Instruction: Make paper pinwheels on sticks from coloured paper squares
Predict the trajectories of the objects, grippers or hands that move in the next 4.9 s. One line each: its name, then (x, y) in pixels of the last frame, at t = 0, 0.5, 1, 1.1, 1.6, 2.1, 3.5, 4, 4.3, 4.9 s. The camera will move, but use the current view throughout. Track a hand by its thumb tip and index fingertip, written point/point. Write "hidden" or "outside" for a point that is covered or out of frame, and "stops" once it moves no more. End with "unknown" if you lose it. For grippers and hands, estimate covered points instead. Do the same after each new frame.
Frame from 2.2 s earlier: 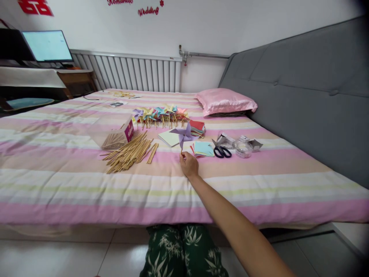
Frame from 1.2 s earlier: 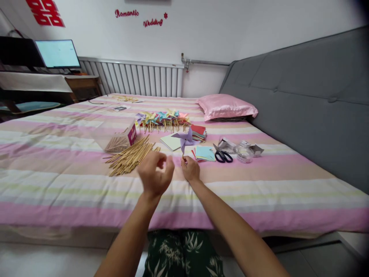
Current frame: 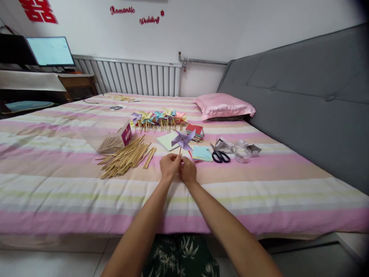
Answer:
purple paper pinwheel on a stick: (183, 140) (188, 142) (183, 144) (183, 143) (177, 141) (177, 142) (151, 112) (152, 104) (153, 109) (154, 111)
left hand: (180, 155)/(180, 159) (172, 167)/(171, 169) (176, 169)/(176, 170) (175, 169)/(176, 171) (172, 168)/(172, 172) (172, 168)/(173, 168) (158, 137)/(159, 140) (156, 123)/(155, 125) stops
right hand: (180, 161)/(178, 161) (181, 158)/(179, 160) (178, 162)/(177, 163) (177, 163)/(176, 163) (173, 166)/(172, 166) (173, 165)/(172, 166) (178, 147)/(175, 152) (180, 144)/(176, 149) stops

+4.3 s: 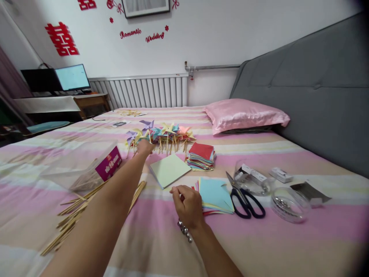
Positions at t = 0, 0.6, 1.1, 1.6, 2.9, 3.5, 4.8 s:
light blue paper square: (215, 193) (215, 193) (215, 193) (215, 193) (215, 193) (215, 193) (219, 181)
left hand: (154, 145)/(151, 148) (154, 147)/(151, 147) (159, 142)/(157, 148) (176, 172)/(176, 177) (181, 178)/(182, 182) (182, 178)/(182, 182) (213, 215)/(216, 209)
right hand: (175, 188)/(170, 195) (174, 187)/(171, 195) (175, 187)/(170, 193) (211, 183)/(211, 173) (210, 205)/(204, 179) (216, 204)/(205, 182) (224, 183)/(220, 181)

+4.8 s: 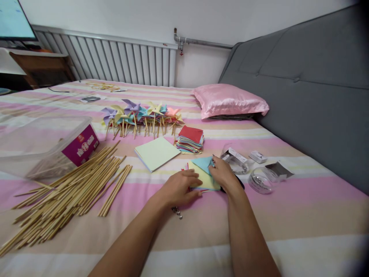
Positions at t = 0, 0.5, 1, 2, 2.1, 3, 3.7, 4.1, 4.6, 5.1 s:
light blue paper square: (205, 164) (215, 147) (182, 157) (186, 170) (187, 172) (189, 157) (176, 156) (174, 156) (175, 166) (176, 166)
left hand: (203, 194)/(205, 189) (203, 196)/(204, 188) (162, 148)/(187, 152) (185, 163)/(186, 159) (186, 165)/(187, 160) (173, 152)/(177, 151) (173, 155)/(171, 150) (171, 155)/(170, 150) (168, 157)/(169, 162) (176, 163)/(181, 165)
right hand: (212, 166)/(207, 164) (221, 147)/(219, 146) (190, 161)/(184, 157) (186, 162)/(186, 160) (188, 160)/(187, 160) (200, 150)/(203, 150) (196, 150)/(195, 143) (182, 170)/(173, 162) (182, 170)/(182, 174) (182, 168)/(186, 175)

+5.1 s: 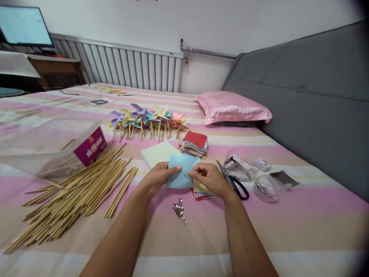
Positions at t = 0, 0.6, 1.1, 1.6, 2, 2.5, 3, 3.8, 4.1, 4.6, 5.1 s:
light blue paper square: (182, 170) (184, 171) (183, 172) (183, 166) (186, 165) (187, 166) (180, 161) (177, 159) (180, 157) stops
left hand: (184, 167)/(187, 169) (187, 170)/(189, 172) (190, 172)/(187, 173) (187, 165)/(185, 163) (191, 165)/(189, 164) (190, 166)/(188, 167) (181, 160)/(178, 157) (180, 159)/(178, 159) (182, 160)/(180, 161) (184, 160)/(182, 163) (186, 160)/(184, 161)
right hand: (189, 172)/(192, 179) (190, 172)/(193, 178) (190, 172)/(193, 178) (190, 168)/(195, 151) (193, 164)/(191, 162) (194, 163)/(194, 162) (197, 160)/(199, 151) (185, 170)/(183, 171) (187, 163)/(187, 167) (187, 160)/(188, 167) (186, 159)/(190, 167)

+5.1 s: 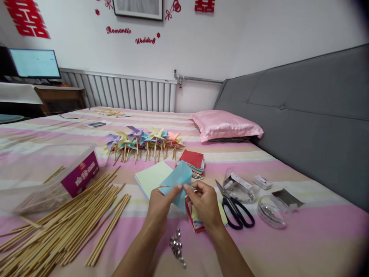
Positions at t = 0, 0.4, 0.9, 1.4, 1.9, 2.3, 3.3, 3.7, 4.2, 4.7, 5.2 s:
light blue paper square: (179, 183) (178, 182) (182, 184) (189, 186) (188, 196) (186, 195) (172, 185) (174, 183) (175, 180) (179, 180) (179, 180)
left hand: (184, 185)/(182, 186) (183, 186)/(180, 185) (184, 185)/(181, 180) (179, 181)/(181, 186) (190, 197)/(189, 199) (188, 195)/(187, 196) (172, 184)/(168, 181) (176, 185)/(172, 184) (179, 183)/(178, 185) (183, 185)/(183, 183) (182, 185)/(182, 186)
right hand: (184, 185)/(188, 193) (183, 186)/(189, 192) (188, 184)/(189, 185) (194, 185)/(194, 183) (189, 195)/(191, 196) (189, 192)/(189, 192) (180, 208)/(172, 193) (178, 200)/(175, 197) (184, 187)/(183, 190) stops

